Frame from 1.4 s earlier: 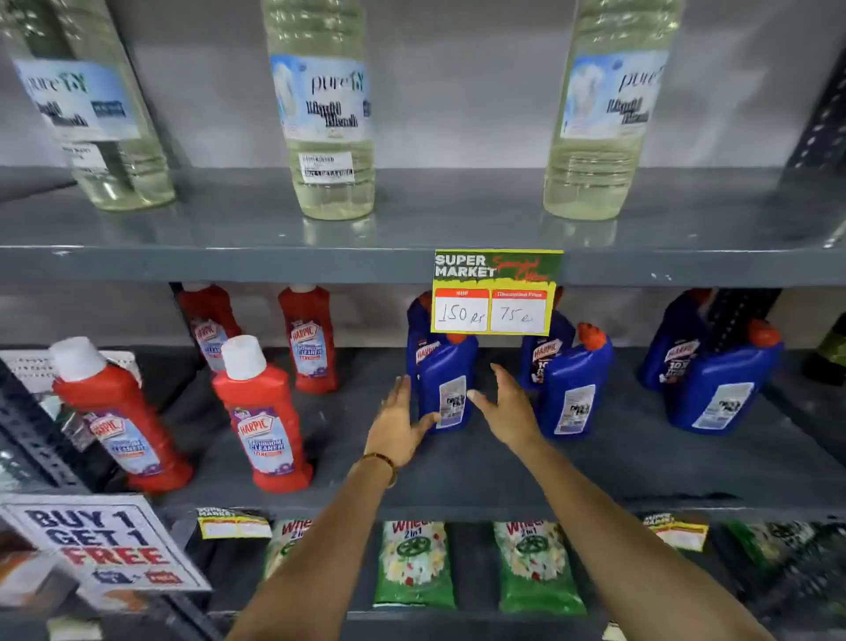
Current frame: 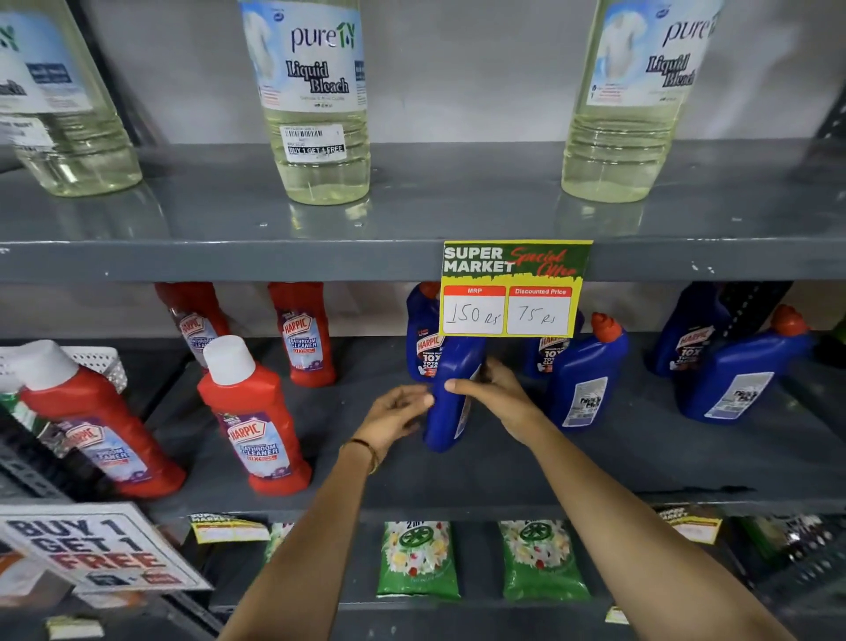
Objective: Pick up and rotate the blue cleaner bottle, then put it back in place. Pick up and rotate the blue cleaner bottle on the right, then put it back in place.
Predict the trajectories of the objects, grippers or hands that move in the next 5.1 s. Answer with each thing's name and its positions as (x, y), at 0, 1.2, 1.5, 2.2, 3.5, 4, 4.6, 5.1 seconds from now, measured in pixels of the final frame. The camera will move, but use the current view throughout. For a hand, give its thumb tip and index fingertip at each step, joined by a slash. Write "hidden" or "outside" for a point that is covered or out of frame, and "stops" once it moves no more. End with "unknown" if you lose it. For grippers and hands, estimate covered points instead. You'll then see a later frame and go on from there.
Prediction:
blue Harpic cleaner bottle: (584, 375) (584, 375) (584, 375) (584, 375) (611, 370) (613, 372) (585, 378) (583, 388)
left hand: (434, 397)/(432, 392) (444, 431)/(416, 411) (440, 435)/(415, 418) (544, 439)/(511, 421) (620, 407)/(583, 394) (587, 405)/(600, 404) (595, 424)/(557, 399) (590, 433)/(552, 410)
right hand: (445, 384)/(455, 358) (461, 397)/(455, 364) (467, 408)/(472, 372) (601, 421)/(620, 408) (596, 384)/(600, 350) (618, 379)/(604, 360) (612, 382)/(599, 351) (614, 398)/(600, 364)

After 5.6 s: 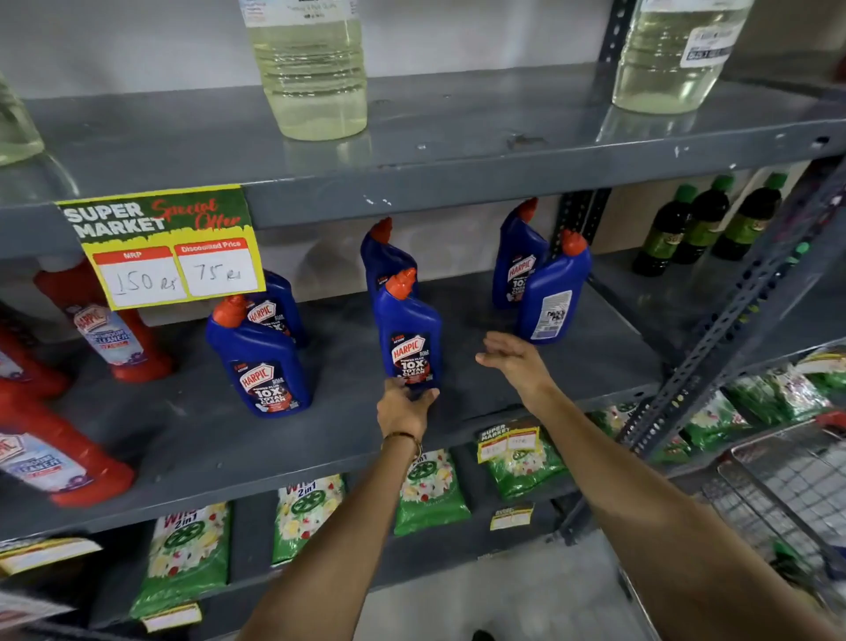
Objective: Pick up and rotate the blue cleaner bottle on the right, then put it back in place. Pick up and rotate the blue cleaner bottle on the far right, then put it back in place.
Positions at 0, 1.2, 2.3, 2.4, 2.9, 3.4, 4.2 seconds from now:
blue Harpic cleaner bottle: (553, 292) (551, 295) (575, 285) (571, 285) (564, 293) (555, 300) (552, 307)
left hand: (435, 389)/(410, 388) (556, 321)/(526, 301) (564, 311)/(568, 312) (568, 320)/(563, 312) (569, 333)/(537, 319) (566, 340)/(528, 327) (553, 356)/(532, 337)
right hand: (476, 360)/(484, 337) (566, 304)/(563, 285) (583, 275)/(570, 261) (586, 270)/(575, 257) (595, 268)/(577, 264) (582, 276)/(566, 275) (564, 352)/(558, 335)

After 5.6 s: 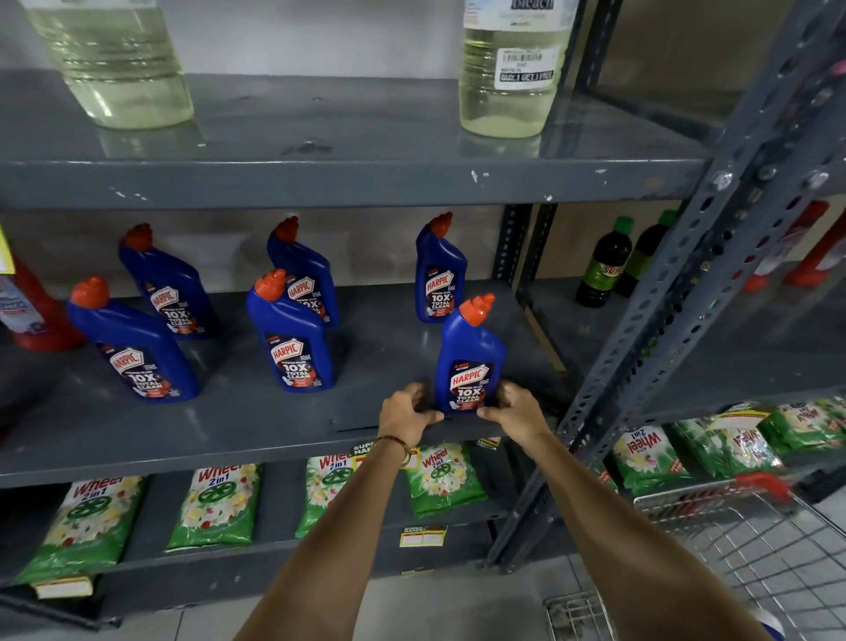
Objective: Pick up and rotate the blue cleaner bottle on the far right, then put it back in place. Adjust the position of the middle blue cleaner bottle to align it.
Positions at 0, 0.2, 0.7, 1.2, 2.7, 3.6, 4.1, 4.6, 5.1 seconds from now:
blue Harpic cleaner bottle: (135, 348) (135, 348) (135, 348) (135, 348) (135, 348) (135, 348) (135, 348) (135, 346) (124, 362)
blue Harpic cleaner bottle: (291, 337) (291, 337) (291, 337) (293, 336) (289, 372) stops
left hand: (444, 418)/(425, 386) (403, 417)/(385, 389) (287, 411)/(274, 388) (284, 389)/(278, 373) (279, 421)/(272, 404) (183, 438)/(184, 419) (109, 419)/(112, 403) (125, 392)/(127, 377) (116, 407)/(119, 394)
right hand: (476, 416)/(482, 394) (473, 414)/(487, 397) (377, 419)/(406, 405) (317, 388)/(337, 359) (317, 417)/(327, 398) (287, 444)/(297, 439) (170, 420)/(204, 404) (173, 393)/(195, 372) (163, 401)/(181, 388)

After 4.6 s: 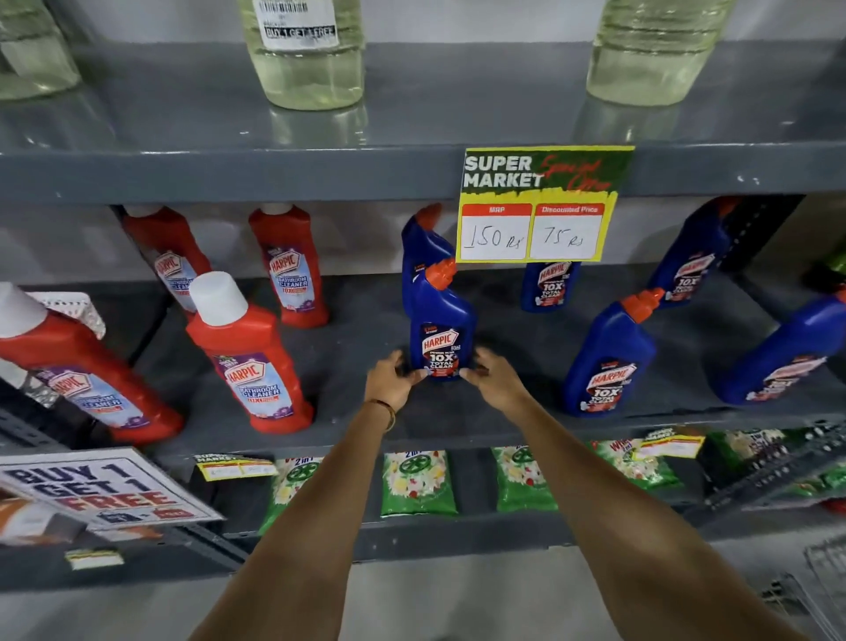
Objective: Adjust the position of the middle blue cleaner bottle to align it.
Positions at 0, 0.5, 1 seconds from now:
blue Harpic cleaner bottle: (440, 326) (441, 343) (438, 367)
left hand: (428, 372)/(412, 356) (427, 386)/(412, 373) (423, 411)/(409, 396)
right hand: (460, 374)/(465, 353) (462, 382)/(463, 369) (464, 407)/(464, 396)

